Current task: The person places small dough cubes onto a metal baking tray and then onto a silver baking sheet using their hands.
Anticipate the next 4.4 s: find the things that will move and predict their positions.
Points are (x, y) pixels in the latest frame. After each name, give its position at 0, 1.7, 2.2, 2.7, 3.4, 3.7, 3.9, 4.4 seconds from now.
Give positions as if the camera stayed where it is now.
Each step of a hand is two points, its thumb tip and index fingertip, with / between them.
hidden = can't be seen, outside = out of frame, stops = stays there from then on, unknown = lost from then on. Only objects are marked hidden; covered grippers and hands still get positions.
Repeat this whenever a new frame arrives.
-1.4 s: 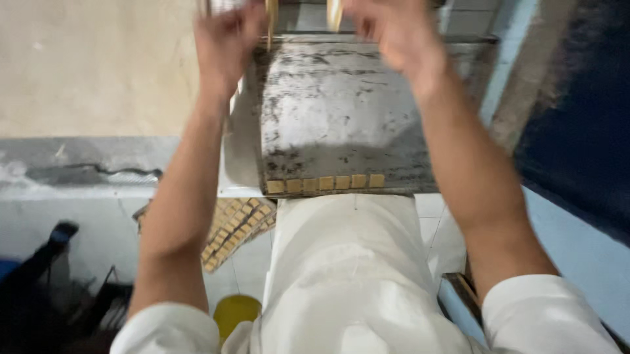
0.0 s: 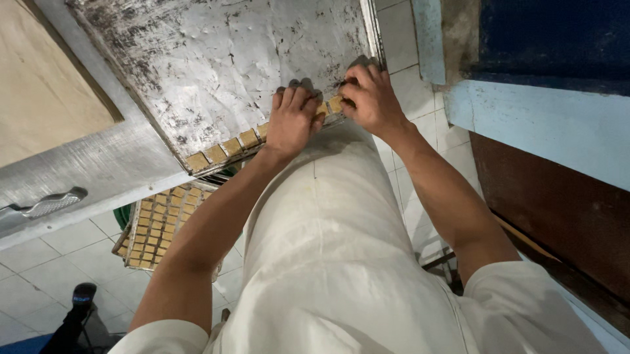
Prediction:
yellow dough squares: (321, 110) (306, 103) stops
yellow dough squares: (338, 102) (349, 92) stops
yellow dough squares: hidden hidden hidden outside (213, 126) (208, 134) (207, 131) (218, 128)
yellow dough squares: hidden hidden hidden outside (209, 117) (198, 138) (198, 137) (221, 122)

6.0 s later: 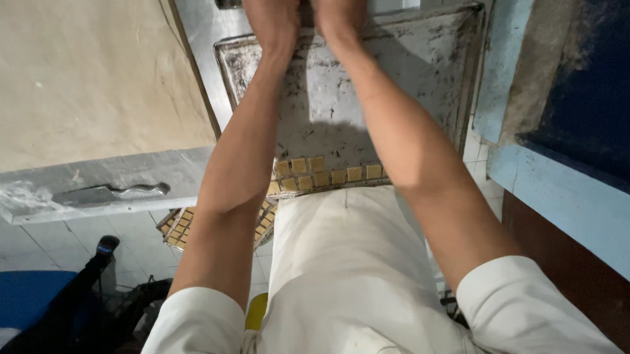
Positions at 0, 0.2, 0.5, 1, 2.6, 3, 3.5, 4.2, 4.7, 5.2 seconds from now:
yellow dough square: hidden (318, 39) (347, 176) (354, 191) (344, 167) stops
yellow dough square: hidden (348, 29) (361, 165) (369, 178) (354, 165) stops
yellow dough squares: hidden hidden hidden hidden (386, 50) (402, 160) (402, 160) (386, 157) stops
yellow dough squares: hidden hidden hidden hidden (418, 48) (415, 154) (415, 153) (409, 152) stops

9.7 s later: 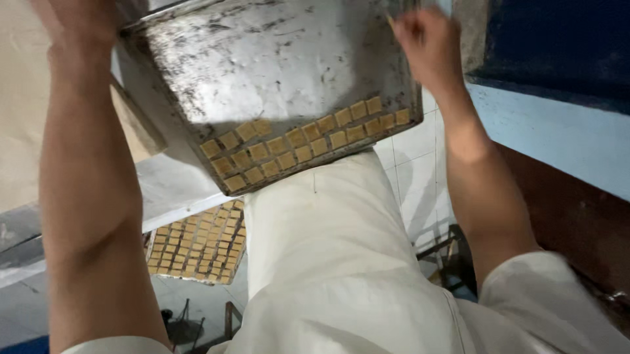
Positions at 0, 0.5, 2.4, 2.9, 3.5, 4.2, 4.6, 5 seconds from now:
yellow dough square: (392, 22) (399, 102) (405, 115) stops
yellow dough squares: hidden hidden hidden hidden (269, 27) (249, 153) (285, 144) (292, 140)
yellow dough squares: hidden hidden hidden hidden (296, 15) (269, 150) (301, 139) (307, 135)
right hand: (391, 29)/(395, 26) (428, 104)/(429, 101) unknown

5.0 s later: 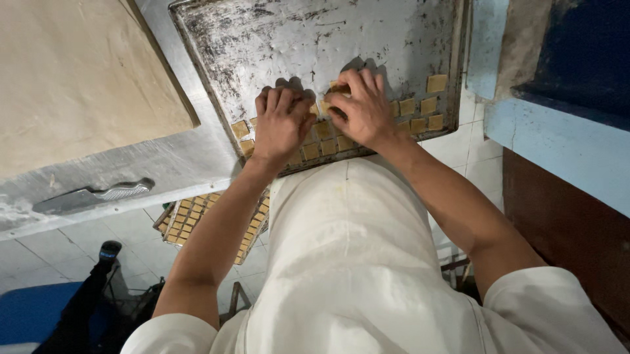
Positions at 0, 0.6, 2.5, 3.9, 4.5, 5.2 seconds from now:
yellow dough square: (437, 84) (437, 84) (437, 84) (437, 84) (437, 84) (410, 43)
yellow dough squares: (313, 108) hidden (307, 84) stops
yellow dough squares: (329, 102) (363, 93) (339, 73) stops
yellow dough squares: hidden hidden outside (357, 79) (377, 68) (377, 68)
yellow dough squares: hidden hidden hidden (395, 68) (414, 68) (413, 56)
left hand: (314, 118)/(310, 99) (353, 102)/(351, 82) outside (388, 77)/(391, 54) (424, 35)/(423, 25) (423, 64)/(426, 44)
right hand: (331, 114)/(330, 101) (370, 97)/(371, 83) unknown

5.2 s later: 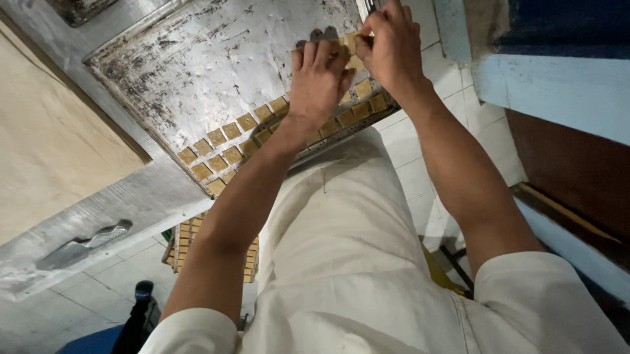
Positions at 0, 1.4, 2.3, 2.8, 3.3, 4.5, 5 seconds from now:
yellow dough square: (351, 43) (336, 45) (337, 28) (338, 20) (338, 20) (338, 20) hidden
yellow dough squares: hidden hidden hidden hidden (163, 99) (164, 126) (164, 126)
left hand: (350, 75)/(346, 55) (328, 82)/(322, 60) unknown
right hand: (360, 43)/(368, 36) (346, 48)/(343, 34) (233, 46)/(224, 32) (231, 62)/(227, 51) (179, 93)/(168, 80) (90, 48)/(87, 45) unknown

